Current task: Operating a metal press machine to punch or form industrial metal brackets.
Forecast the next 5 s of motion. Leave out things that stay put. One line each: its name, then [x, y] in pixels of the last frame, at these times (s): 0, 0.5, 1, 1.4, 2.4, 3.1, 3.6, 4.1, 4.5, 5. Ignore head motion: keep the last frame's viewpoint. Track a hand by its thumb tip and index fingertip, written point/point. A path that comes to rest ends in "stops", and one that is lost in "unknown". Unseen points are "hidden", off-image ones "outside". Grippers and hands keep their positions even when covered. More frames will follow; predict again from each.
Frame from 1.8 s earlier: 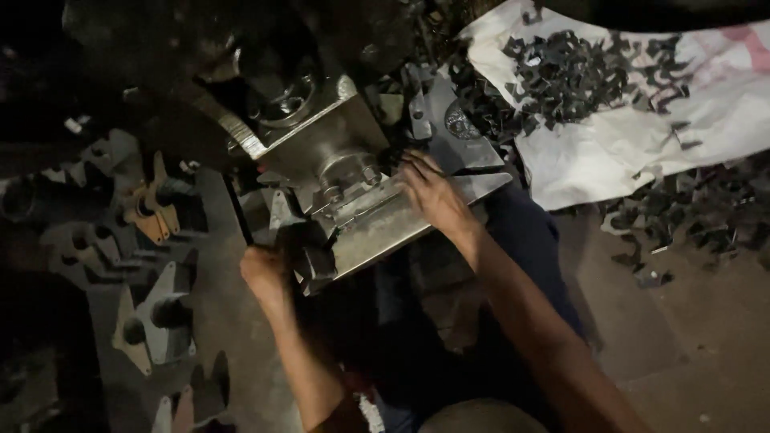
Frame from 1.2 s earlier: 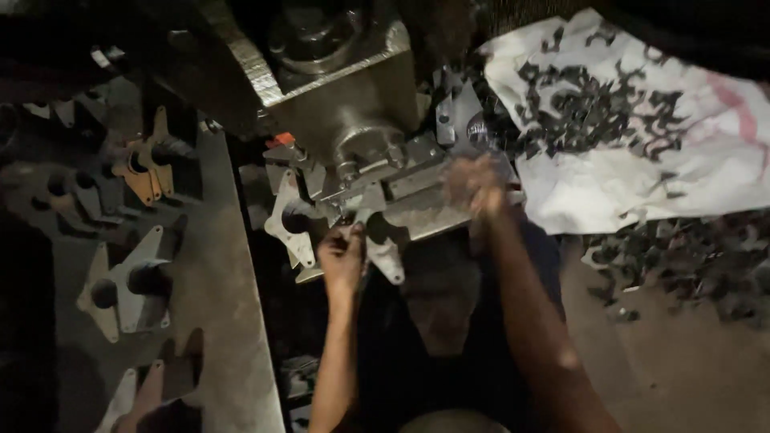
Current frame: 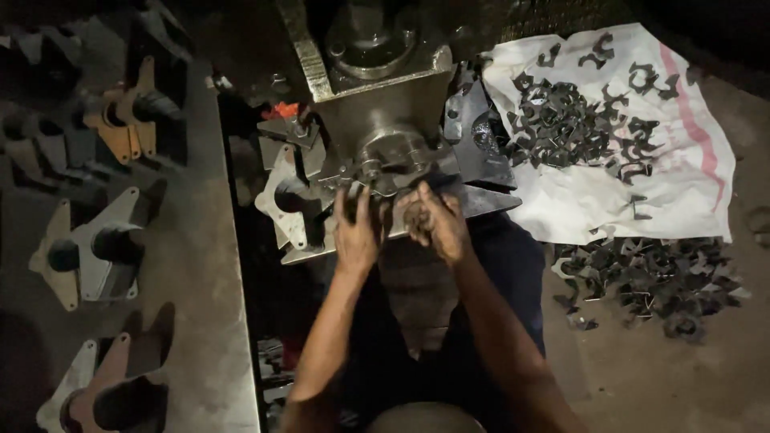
gray metal bracket: [385, 186] [380, 190] [412, 171] [414, 166] hidden hidden hidden hidden hidden hidden
gray metal bracket: [274, 198] [274, 198] [274, 198] [281, 188] [368, 197] [395, 200] [382, 185] [408, 166] [418, 177] [456, 150]
left hand: [379, 212]/[360, 190] [375, 199]/[375, 190] [344, 226]/[338, 204] [283, 202]/[268, 220] [360, 191]/[358, 204] [368, 215]/[352, 207] [366, 176]/[369, 178] [364, 232]/[366, 217] [285, 207]/[257, 205] [280, 228]/[271, 232]
right hand: [426, 188]/[398, 211] [410, 210]/[402, 216] [409, 199]/[399, 194] [407, 198]/[395, 189] [475, 162]/[439, 173] [417, 188]/[390, 206] [425, 191]/[410, 180] [409, 200]/[399, 185] [410, 195]/[418, 167] [460, 180]/[452, 171]

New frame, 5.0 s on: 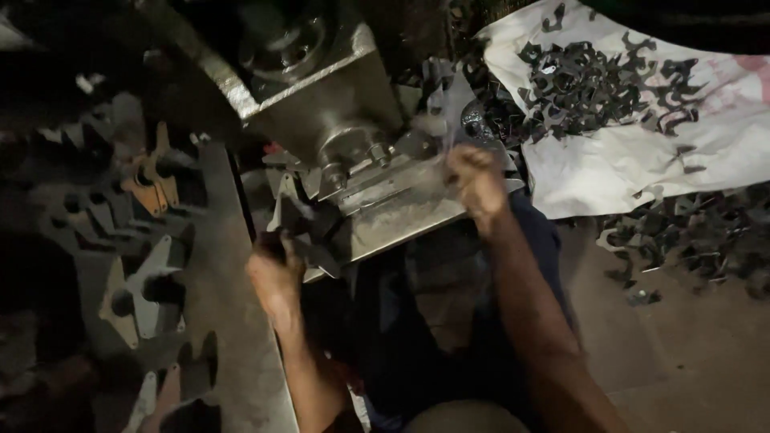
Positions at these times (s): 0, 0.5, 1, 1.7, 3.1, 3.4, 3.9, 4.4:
gray metal bracket: [289, 219] [366, 211] [377, 199] [371, 194] hidden hidden hidden hidden
gray metal bracket: hidden [275, 224] [275, 224] [275, 224] [363, 217] [365, 200] [359, 196] [381, 192]
left hand: [289, 246]/[282, 251] [354, 195]/[361, 210] [366, 231]/[354, 225] [364, 220]/[364, 215] [352, 211]/[360, 227] [351, 184]/[359, 201] [368, 240]/[367, 239] [367, 207]/[357, 187]
right hand: [447, 170]/[438, 162] [388, 216]/[383, 232] [408, 184]/[381, 215] [391, 218]/[386, 219] [445, 173]/[417, 183] [380, 205]/[377, 220] [376, 203]/[375, 217] [412, 183]/[396, 192]

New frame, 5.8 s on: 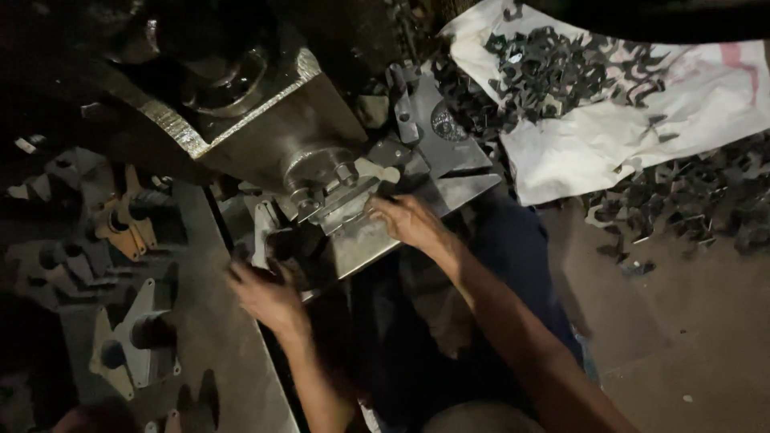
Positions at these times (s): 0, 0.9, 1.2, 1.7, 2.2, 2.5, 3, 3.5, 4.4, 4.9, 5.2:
gray metal bracket: [262, 236] [310, 247] [360, 246] [353, 226] [353, 212] [346, 211] [347, 215] [356, 215] [369, 191] [371, 201] [368, 188]
left hand: [274, 257]/[244, 261] [295, 258]/[288, 265] [345, 243]/[352, 255] [339, 225]/[347, 237] [334, 210]/[345, 221] [346, 233]/[346, 236] [346, 242]/[334, 236] [336, 221]/[335, 216] [330, 260]/[325, 253] [268, 262]/[260, 278] [256, 266]/[259, 269]
right hand: [385, 216]/[367, 205] [397, 186]/[390, 178] [461, 154]/[430, 158] [377, 232]/[375, 254] [365, 217]/[364, 233] [363, 218]/[364, 235] [363, 208]/[355, 230] [390, 198]/[376, 194] [385, 218]/[371, 215] [372, 208]/[376, 183] [390, 199]/[383, 190]

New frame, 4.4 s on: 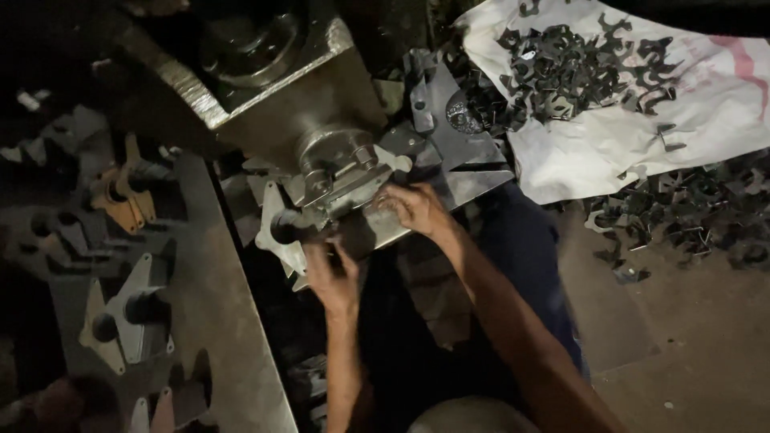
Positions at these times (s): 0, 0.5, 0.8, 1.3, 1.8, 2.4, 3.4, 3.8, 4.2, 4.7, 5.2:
gray metal bracket: [272, 231] [275, 228] [271, 225] [358, 215] [356, 195] [363, 199] [381, 181] [377, 186] [386, 177] [371, 172] hidden
gray metal bracket: hidden hidden hidden [268, 234] [268, 234] [268, 234] [268, 234] [268, 234] [268, 234] [274, 222] [359, 223]
left hand: [336, 238]/[332, 231] [269, 236]/[259, 251] [257, 239]/[260, 242] [350, 217]/[350, 232] [341, 185]/[347, 202] [359, 222]/[338, 208] [372, 229]/[372, 219] [374, 229]/[374, 222] [319, 238]/[309, 230] [268, 243]/[263, 250] [345, 230]/[344, 233]
right hand: [394, 201]/[380, 196] [383, 189]/[389, 163] [401, 181]/[395, 171] [392, 202]/[386, 220] [369, 206]/[371, 224] [398, 188]/[378, 213] [387, 214]/[378, 205] [387, 213]/[376, 209] [384, 205]/[374, 197] [391, 175]/[386, 169] [405, 199]/[395, 212]

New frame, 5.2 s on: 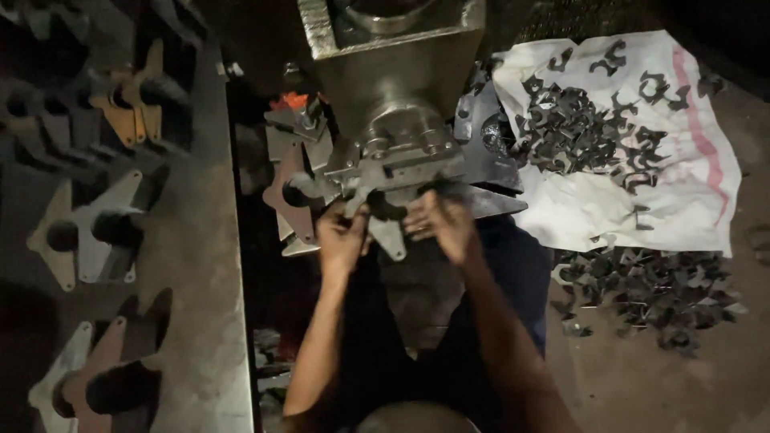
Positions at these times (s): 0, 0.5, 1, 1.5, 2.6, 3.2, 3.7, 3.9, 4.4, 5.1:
gray metal bracket: [373, 207] [369, 179] [392, 185] [378, 195] [404, 160] [423, 164] hidden hidden hidden hidden
rust-brown metal bracket: [282, 192] [282, 192] [282, 192] [282, 192] [282, 192] [265, 193] [275, 197] [279, 196] [354, 204] [363, 176]
left hand: [361, 210]/[357, 213] [363, 170]/[363, 185] [368, 219]/[354, 205] [361, 184]/[364, 185] [273, 193]/[246, 199] [256, 210]/[245, 213] [261, 196]/[236, 209] [261, 201]/[252, 215] [336, 201]/[326, 206] [358, 202]/[357, 205]
right hand: [435, 194]/[415, 205] [387, 194]/[381, 214] [416, 180]/[388, 194] [429, 183]/[408, 180] [395, 193]/[386, 186] [426, 174]/[418, 165] [459, 170]/[431, 180] [434, 180]/[415, 188] [386, 219]/[378, 237] [379, 186]/[375, 207]

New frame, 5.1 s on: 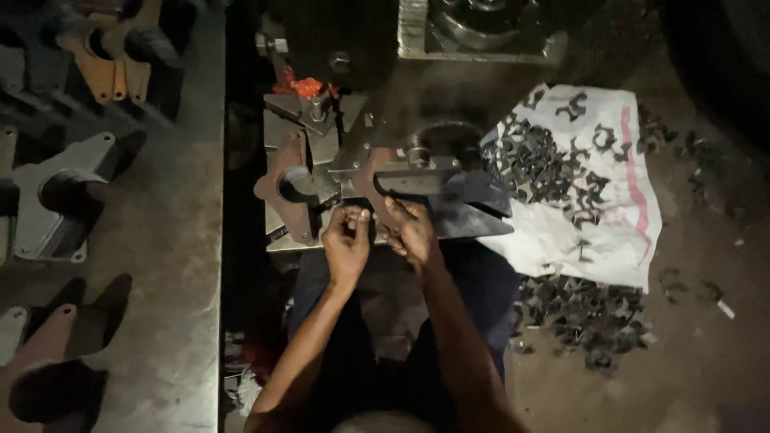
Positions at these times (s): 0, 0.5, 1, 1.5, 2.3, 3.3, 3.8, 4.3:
rust-brown metal bracket: [372, 188] [377, 201] [379, 191] [425, 209] [426, 189] hidden hidden hidden
rust-brown metal bracket: [273, 188] [273, 188] [273, 188] [273, 188] [269, 181] [345, 251] [353, 254] [344, 250]
left hand: [364, 213]/[361, 216] [366, 223]/[359, 210] [348, 190]/[348, 184] [389, 228]/[391, 216] [272, 204]/[246, 214] [335, 256]/[329, 278] [343, 260]/[338, 280] [337, 250]/[332, 273]
right hand: [389, 200]/[380, 220] [405, 193]/[376, 210] [435, 201]/[408, 188] [406, 228]/[399, 216] [407, 218]/[402, 208] unknown

